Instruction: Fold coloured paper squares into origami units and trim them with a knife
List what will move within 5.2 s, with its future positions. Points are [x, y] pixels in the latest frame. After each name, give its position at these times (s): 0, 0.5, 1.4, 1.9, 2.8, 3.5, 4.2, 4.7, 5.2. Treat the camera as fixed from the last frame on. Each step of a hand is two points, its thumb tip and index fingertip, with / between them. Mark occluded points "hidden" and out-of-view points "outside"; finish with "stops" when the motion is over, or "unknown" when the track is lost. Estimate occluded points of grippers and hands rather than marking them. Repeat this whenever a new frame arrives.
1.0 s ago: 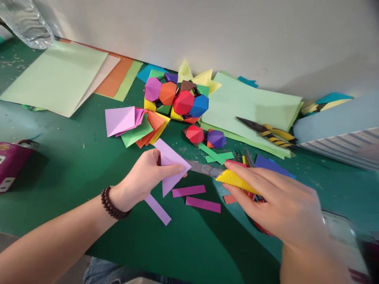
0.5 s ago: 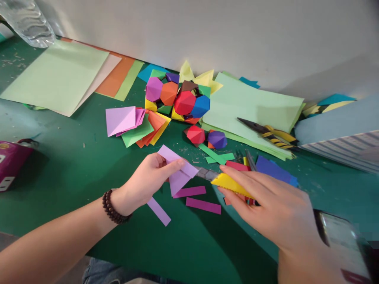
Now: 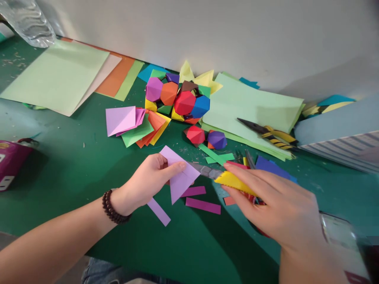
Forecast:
lilac folded paper square: [180, 174] [182, 174] [179, 174] [182, 174] [187, 179] [182, 174] [181, 170] [182, 172] [188, 177]
yellow utility knife: [233, 182] [234, 183] [231, 186] [228, 188] [237, 184] [233, 185] [226, 186] [232, 184] [229, 183]
left hand: [189, 163]/[185, 176] [189, 161]/[189, 171] [177, 145]/[179, 166] [178, 146]/[191, 159] [188, 156]/[190, 179] [190, 179]/[194, 177] [193, 173]/[193, 171] [193, 171]/[197, 175] [202, 185]/[200, 177]
right hand: [228, 181]/[227, 169] [230, 183]/[227, 169] [225, 186]/[221, 172] [224, 189]/[219, 176] [229, 184]/[226, 170] [225, 185]/[221, 171] [219, 188]/[215, 172] [225, 185]/[221, 169] [223, 182]/[218, 168]

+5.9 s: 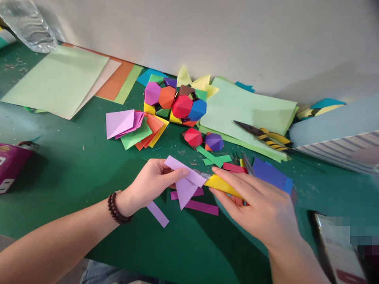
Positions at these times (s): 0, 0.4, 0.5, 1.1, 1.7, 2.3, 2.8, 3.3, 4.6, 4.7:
lilac folded paper square: [186, 183] [184, 183] [184, 183] [191, 189] [193, 194] [186, 196] [183, 188] [185, 188] [229, 210] [184, 168]
yellow utility knife: [222, 185] [226, 184] [225, 185] [224, 185] [224, 188] [239, 179] [233, 173] hidden hidden hidden
narrow lilac paper offcut: hidden hidden hidden hidden hidden hidden [194, 194] [199, 168] [203, 166] [207, 178]
right hand: [218, 185]/[214, 171] [223, 184]/[219, 171] [220, 184]/[216, 171] [216, 186]/[214, 172] [218, 187]/[213, 173] [230, 182]/[226, 166] [226, 175]/[229, 165] [210, 178]/[212, 191] [229, 173]/[224, 189] [232, 172]/[217, 184]

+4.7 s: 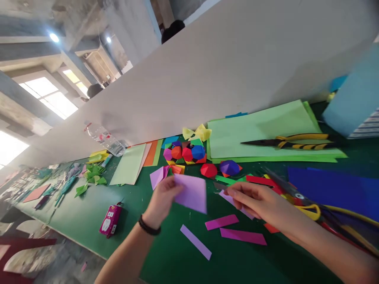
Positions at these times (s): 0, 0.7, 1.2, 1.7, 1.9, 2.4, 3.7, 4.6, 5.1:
lilac folded paper square: [191, 193] [158, 175] [168, 167] [168, 172] stops
dark purple paper sheet: [326, 189] [326, 189] [326, 189] [320, 178] [322, 180] [322, 173] [217, 222] [219, 221] [219, 226]
narrow lilac paper offcut: [235, 203] [236, 203] [225, 189] [236, 194] stops
lilac paper strip: [196, 242] [196, 242] [196, 242] [199, 236] [211, 222] hidden [218, 205] stops
magenta paper strip: [221, 222] [221, 222] [221, 222] [221, 212] [230, 200] hidden [228, 198] stops
left hand: [184, 185]/[183, 182] [162, 179]/[158, 168] [176, 178]/[168, 160] [201, 241]/[212, 217] [216, 227]/[226, 204] [227, 194]/[234, 181] [206, 215]/[209, 208] [220, 226]/[212, 215] [217, 222]/[211, 222]
right hand: [225, 189]/[231, 204] [228, 190]/[229, 201] [234, 185]/[232, 186] [338, 171]/[343, 163] [347, 159]/[358, 157] [332, 154]/[350, 155] [227, 224]/[226, 219] [221, 220]/[221, 205] [221, 215]/[221, 204]

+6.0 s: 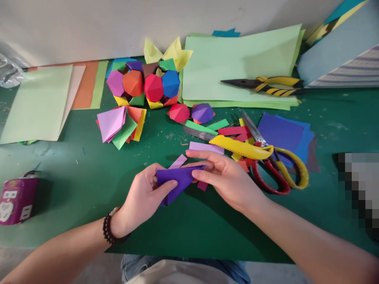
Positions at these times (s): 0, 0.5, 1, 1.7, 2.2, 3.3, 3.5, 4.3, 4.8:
dark purple paper sheet: [178, 181] [176, 179] [175, 179] [174, 176] [176, 181] [178, 196] [178, 197] [180, 197] [182, 195]
left hand: [178, 180]/[168, 181] [176, 178]/[166, 179] [175, 179]/[166, 180] [172, 175]/[165, 177] [175, 178]/[167, 180] [173, 187]/[177, 189] [171, 190]/[177, 185] [171, 202]/[178, 199] [171, 211]/[178, 197]
right hand: [190, 173]/[185, 156] [196, 167]/[194, 148] [195, 168]/[194, 147] [199, 165]/[197, 146] [188, 173]/[188, 155] [190, 185]/[188, 166] [188, 183]/[186, 167] [192, 182]/[185, 171] [191, 182]/[185, 172]

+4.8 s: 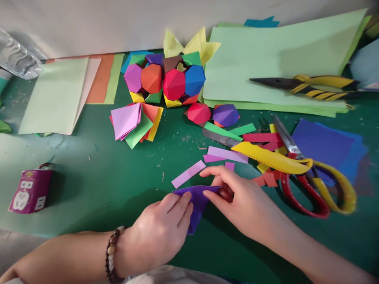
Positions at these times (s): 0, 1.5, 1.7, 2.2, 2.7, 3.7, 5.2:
left hand: [186, 220]/[192, 204] [192, 222]/[188, 214] [190, 222]/[189, 213] [191, 221]/[191, 210] [190, 220]/[189, 209] [187, 220]/[189, 213] [179, 199]/[183, 189]
right hand: [209, 189]/[201, 178] [213, 229]/[211, 227] [206, 226]/[210, 226] [211, 208]/[221, 216] [221, 189]/[235, 196] [207, 216]/[204, 219] [199, 190]/[199, 179]

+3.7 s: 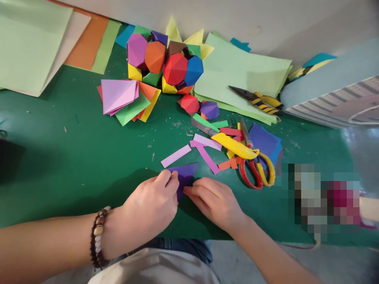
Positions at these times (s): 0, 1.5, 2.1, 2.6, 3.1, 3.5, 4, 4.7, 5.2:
yellow utility knife: [232, 145] [232, 145] [232, 145] [232, 145] [232, 145] [232, 145] [232, 145] [232, 145] [220, 134]
dark purple paper sheet: [184, 176] [180, 176] [209, 157] [205, 169] [205, 160] [199, 159] [207, 168] [202, 160] [173, 132]
left hand: [171, 197]/[172, 192] [166, 177]/[172, 167] [204, 146]/[199, 150] [193, 148]/[194, 161] [198, 146]/[192, 158] [200, 151]/[197, 161] [201, 148]/[195, 160] [191, 127]/[183, 152] [182, 117]/[170, 126]
right hand: [189, 191]/[185, 195] [184, 169]/[185, 159] [206, 144]/[197, 138] [203, 153]/[194, 155] [210, 156]/[197, 144] [200, 151]/[195, 154] [200, 151]/[200, 160] [208, 141]/[192, 147] [223, 127]/[219, 126]

